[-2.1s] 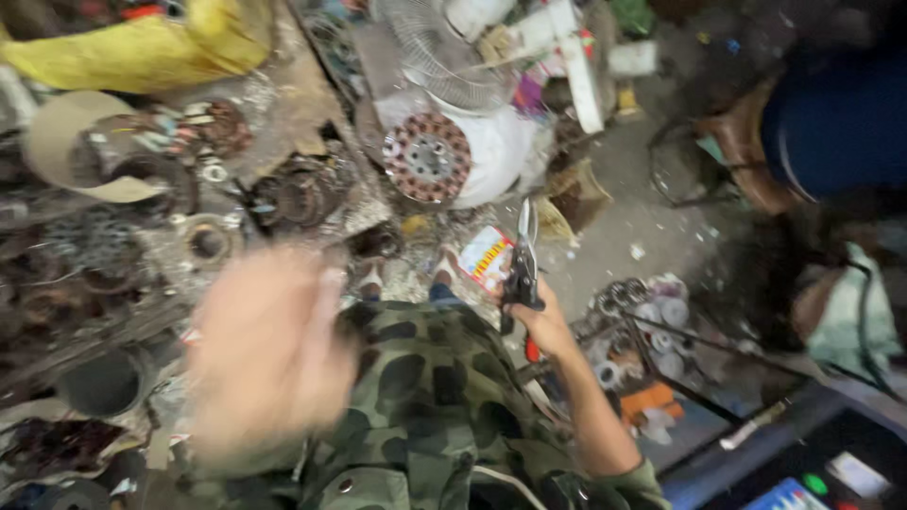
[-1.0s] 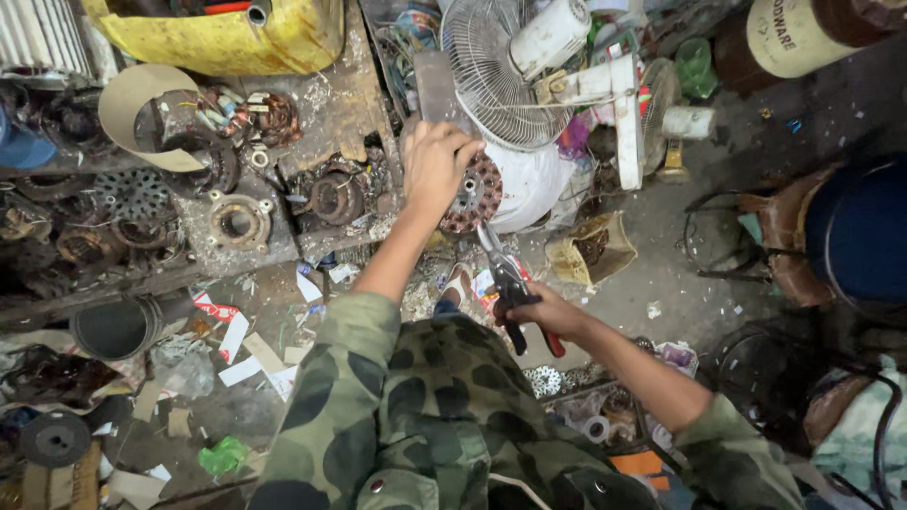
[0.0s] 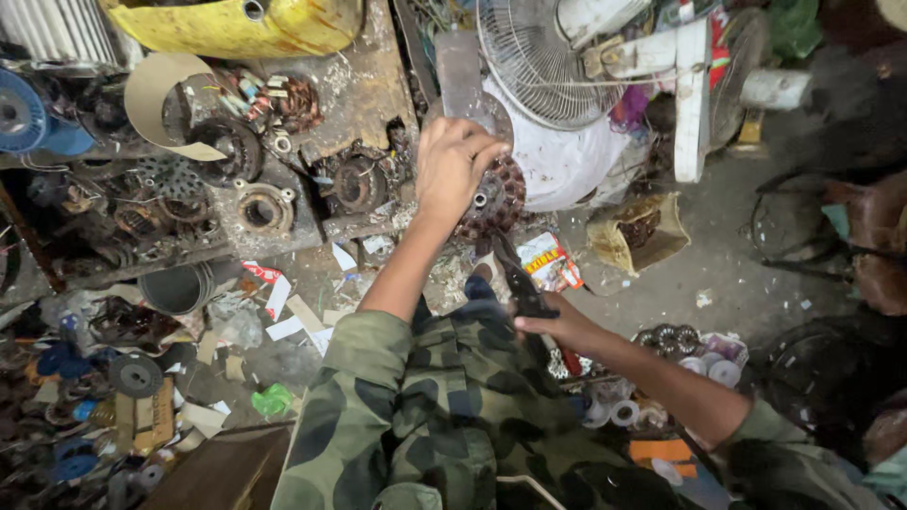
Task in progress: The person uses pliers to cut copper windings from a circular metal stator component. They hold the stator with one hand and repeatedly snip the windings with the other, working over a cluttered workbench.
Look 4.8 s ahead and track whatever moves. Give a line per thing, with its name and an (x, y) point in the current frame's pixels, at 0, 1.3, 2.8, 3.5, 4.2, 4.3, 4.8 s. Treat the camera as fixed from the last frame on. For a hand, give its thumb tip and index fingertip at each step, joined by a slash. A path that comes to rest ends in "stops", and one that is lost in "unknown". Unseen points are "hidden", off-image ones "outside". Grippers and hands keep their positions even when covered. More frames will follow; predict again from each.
round stator with copper windings: (486, 195) (489, 200) (491, 209) (502, 208) stops
red and black cutting pliers: (527, 295) (512, 279) (521, 326) (539, 322) (525, 312) stops
left hand: (504, 150)/(495, 144) (515, 156)/(504, 148) (525, 170)/(523, 155) (534, 170)/(529, 160) (535, 175)/(531, 164) (534, 180)/(531, 170) (540, 178)/(541, 168)
right hand: (517, 324)/(513, 318) (497, 289)/(507, 277) (502, 344)/(506, 338) (532, 320)/(519, 346) (499, 329)/(508, 343) (497, 329)/(510, 338) (500, 321)/(517, 320)

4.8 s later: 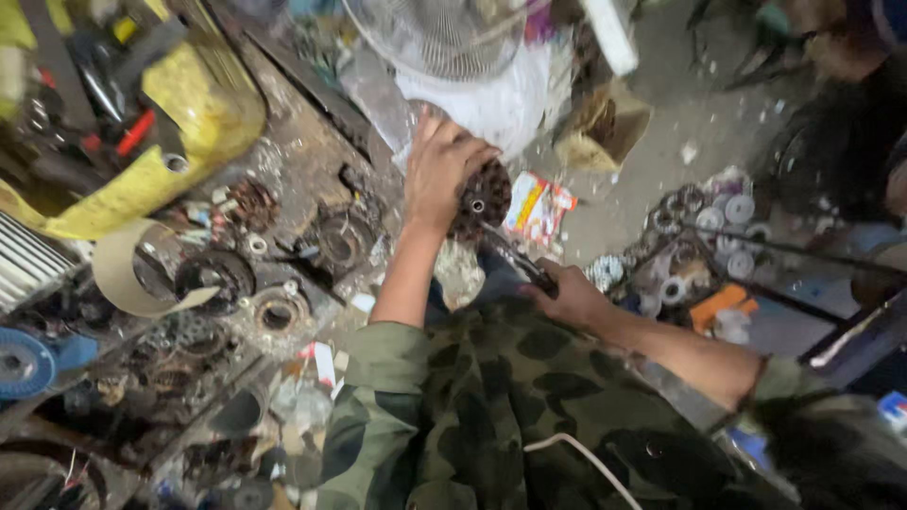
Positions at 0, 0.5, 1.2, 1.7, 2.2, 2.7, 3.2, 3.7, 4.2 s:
red and black cutting pliers: (539, 276) (548, 282) (569, 276) (583, 292) (544, 312) (531, 296) (517, 275) (505, 278) (511, 272)
left hand: (493, 160)/(488, 151) (498, 158)/(493, 146) (504, 149)/(493, 140) (481, 137)/(469, 130) (491, 150)/(484, 139) (488, 147)/(481, 137) (486, 147)/(479, 138) (483, 149)/(477, 141) (486, 155)/(481, 148)
right hand: (527, 296)/(541, 286) (531, 299)/(537, 304) (547, 289)/(544, 267) (564, 299)/(565, 279) (532, 328)/(513, 316) (516, 311)/(505, 301) (502, 295)/(501, 290) (497, 288)/(502, 268) (501, 283)/(510, 269)

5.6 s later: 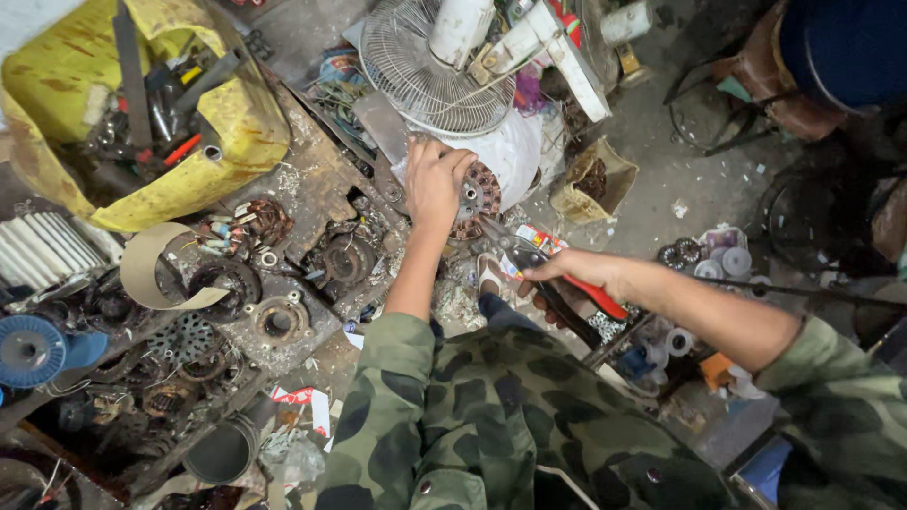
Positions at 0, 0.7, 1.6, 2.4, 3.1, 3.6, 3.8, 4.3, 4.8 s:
red and black cutting pliers: (540, 272) (530, 274) (528, 281) (525, 269) (525, 302) (511, 294) (507, 293) (502, 285) (509, 283)
left hand: (474, 160)/(467, 155) (471, 168)/(466, 160) (472, 166)/(467, 159) (477, 164)/(472, 156) (462, 162)/(455, 155) (463, 157)/(457, 153) stops
right hand: (529, 284)/(526, 305) (521, 290)/(530, 301) (522, 294)/(532, 290) (513, 290)/(520, 279) (522, 321)/(505, 313) (503, 307)/(486, 297) (502, 308)/(497, 307) stops

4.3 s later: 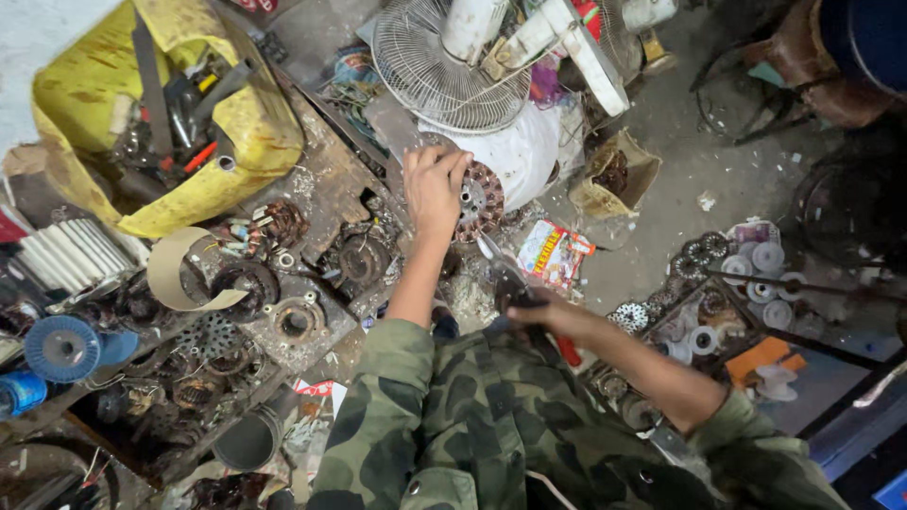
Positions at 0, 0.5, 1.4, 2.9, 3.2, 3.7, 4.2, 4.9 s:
red and black cutting pliers: (516, 292) (523, 290) (525, 304) (545, 282) (531, 284) (545, 283) stops
left hand: (470, 156)/(463, 153) (473, 157)/(468, 154) (478, 161)/(470, 155) (478, 160)/(473, 155) (478, 158)/(473, 154) (481, 156)/(477, 151) (485, 157)/(480, 153) (485, 161)/(484, 156)
right hand: (513, 315)/(510, 315) (512, 310)/(508, 310) (511, 325)/(516, 309) (539, 287)/(540, 309) (519, 294)/(524, 307) (540, 287)/(544, 311) (535, 287)/(542, 309) (533, 290)/(542, 274)

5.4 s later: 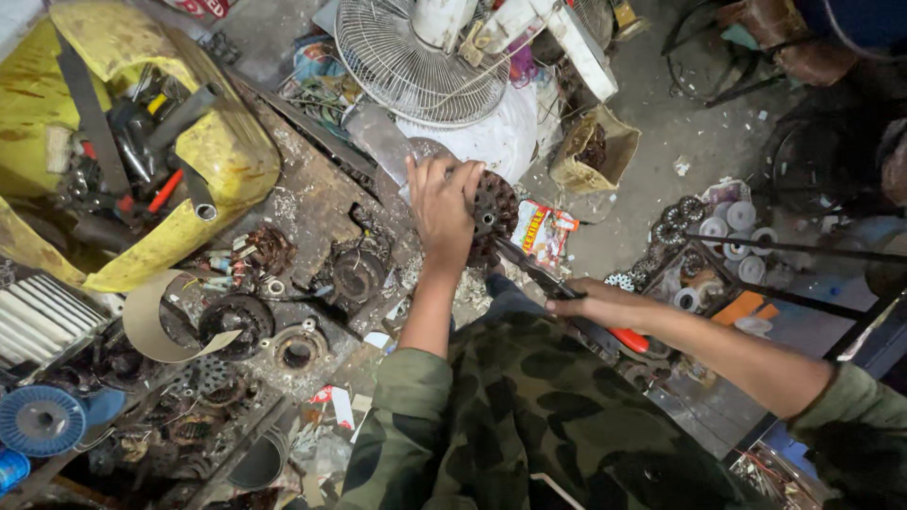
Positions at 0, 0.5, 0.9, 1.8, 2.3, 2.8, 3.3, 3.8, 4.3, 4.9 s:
round stator with copper windings: (485, 214) (495, 215) (491, 220) (488, 210) (487, 214) (476, 228) (479, 226) (482, 228) (482, 228) (477, 233)
red and black cutting pliers: (557, 290) (552, 291) (558, 295) (553, 280) (539, 285) (597, 282) (549, 321) (533, 325) (522, 316) (523, 315)
left hand: (479, 172)/(476, 165) (487, 177)/(484, 170) (486, 173)/(479, 167) (486, 166)/(479, 159) (484, 168)/(477, 162) (455, 190)/(444, 183) (479, 186)/(473, 179) (483, 185)/(475, 178) (482, 187)/(474, 179) (477, 192)/(468, 184)
right hand: (547, 304)/(554, 303) (542, 297)/(560, 276) (542, 314)/(550, 320) (541, 301)/(556, 307) (522, 307)/(534, 283) (584, 306)/(579, 294) (543, 345)/(539, 352) (523, 341)/(508, 331) (519, 335)/(515, 329) (514, 333)/(520, 327)

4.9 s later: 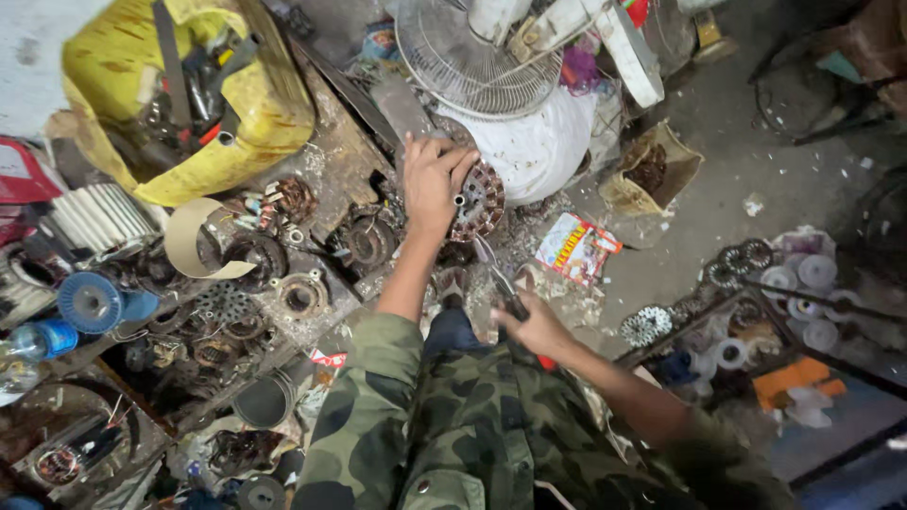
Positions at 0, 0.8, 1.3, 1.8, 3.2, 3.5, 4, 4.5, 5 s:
red and black cutting pliers: (510, 299) (513, 290) (525, 301) (531, 289) (535, 283) (523, 275) (527, 272) (536, 273) (535, 273)
left hand: (475, 157)/(469, 149) (469, 155)/(464, 149) (471, 150)/(466, 144) (477, 151)/(471, 146) (480, 155)/(480, 147) (480, 156)/(477, 147) (485, 164)/(483, 157) (483, 149)/(479, 141) (488, 146)/(483, 137)
right hand: (496, 313)/(506, 310) (498, 307)/(511, 286) (508, 322)/(511, 296) (510, 303)/(522, 300) (519, 288)/(539, 298) (508, 302)/(524, 288) (521, 289)/(540, 279) (513, 287)/(528, 292) (513, 290)/(531, 281)

